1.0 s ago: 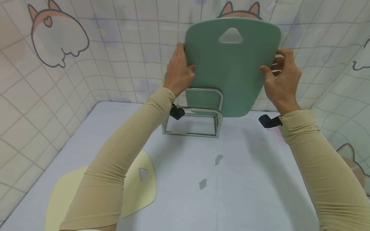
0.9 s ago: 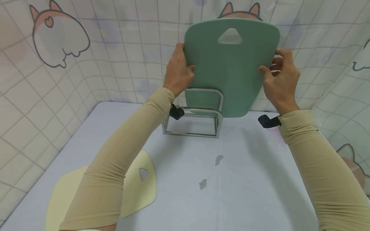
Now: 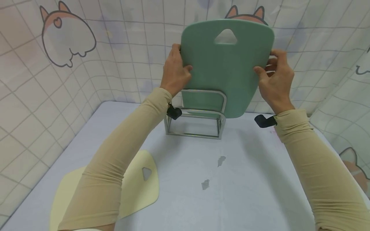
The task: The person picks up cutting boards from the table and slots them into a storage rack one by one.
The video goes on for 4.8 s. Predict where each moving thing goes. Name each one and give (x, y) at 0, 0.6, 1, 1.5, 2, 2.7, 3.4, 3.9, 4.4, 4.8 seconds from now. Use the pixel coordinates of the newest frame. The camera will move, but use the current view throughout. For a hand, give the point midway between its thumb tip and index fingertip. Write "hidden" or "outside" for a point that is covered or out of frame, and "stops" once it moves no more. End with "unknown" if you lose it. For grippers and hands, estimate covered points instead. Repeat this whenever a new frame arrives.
green cutting board: (222, 71) (217, 71) (216, 71) (212, 71) (209, 71) (206, 72) (204, 73) stops
left hand: (186, 60) (182, 59) (180, 59) (177, 59) (174, 59) (172, 60) (169, 61) stops
right hand: (256, 61) (252, 61) (250, 61) (246, 60) (243, 60) (239, 61) (236, 62) stops

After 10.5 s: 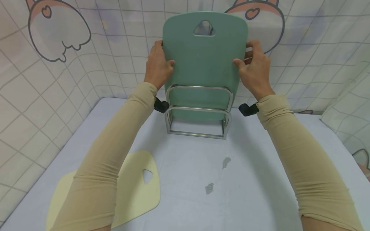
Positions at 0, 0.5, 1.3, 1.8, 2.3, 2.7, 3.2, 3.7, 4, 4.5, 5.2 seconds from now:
left hand: (169, 53) (169, 53) (169, 53) (169, 53) (169, 53) (168, 54) (163, 57) (153, 63) (146, 71) (143, 86) (143, 104)
right hand: (237, 54) (238, 54) (237, 55) (238, 55) (239, 57) (241, 60) (243, 62) (242, 66) (241, 69) (239, 74) (237, 80)

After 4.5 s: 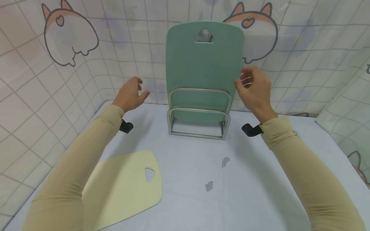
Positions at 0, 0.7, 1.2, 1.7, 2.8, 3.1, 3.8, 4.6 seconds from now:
left hand: (146, 89) (146, 106) (147, 120) (148, 133) (149, 148) (148, 149) (147, 152) (148, 144)
right hand: (237, 77) (235, 83) (230, 89) (220, 99) (188, 132) (183, 139) (171, 151) (159, 166)

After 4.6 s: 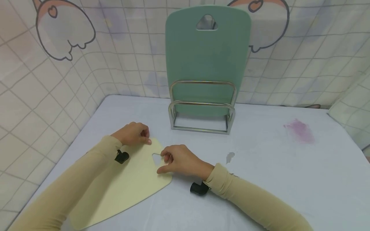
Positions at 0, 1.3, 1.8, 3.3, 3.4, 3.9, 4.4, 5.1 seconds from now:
left hand: (150, 140) (150, 136) (148, 135) (140, 137) stops
right hand: (161, 163) (172, 168) (174, 163) (180, 154) (180, 154) (181, 150) (182, 149) (181, 152)

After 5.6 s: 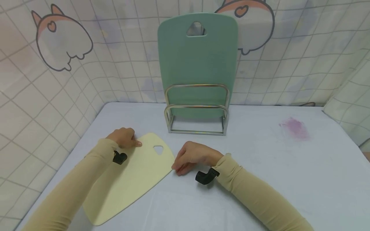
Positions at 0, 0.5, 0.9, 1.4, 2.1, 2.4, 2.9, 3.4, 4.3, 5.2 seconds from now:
right hand: (174, 167) (173, 168) (176, 155) (179, 153) (180, 154) (179, 153) (177, 154) (177, 153) (180, 149) (181, 148)

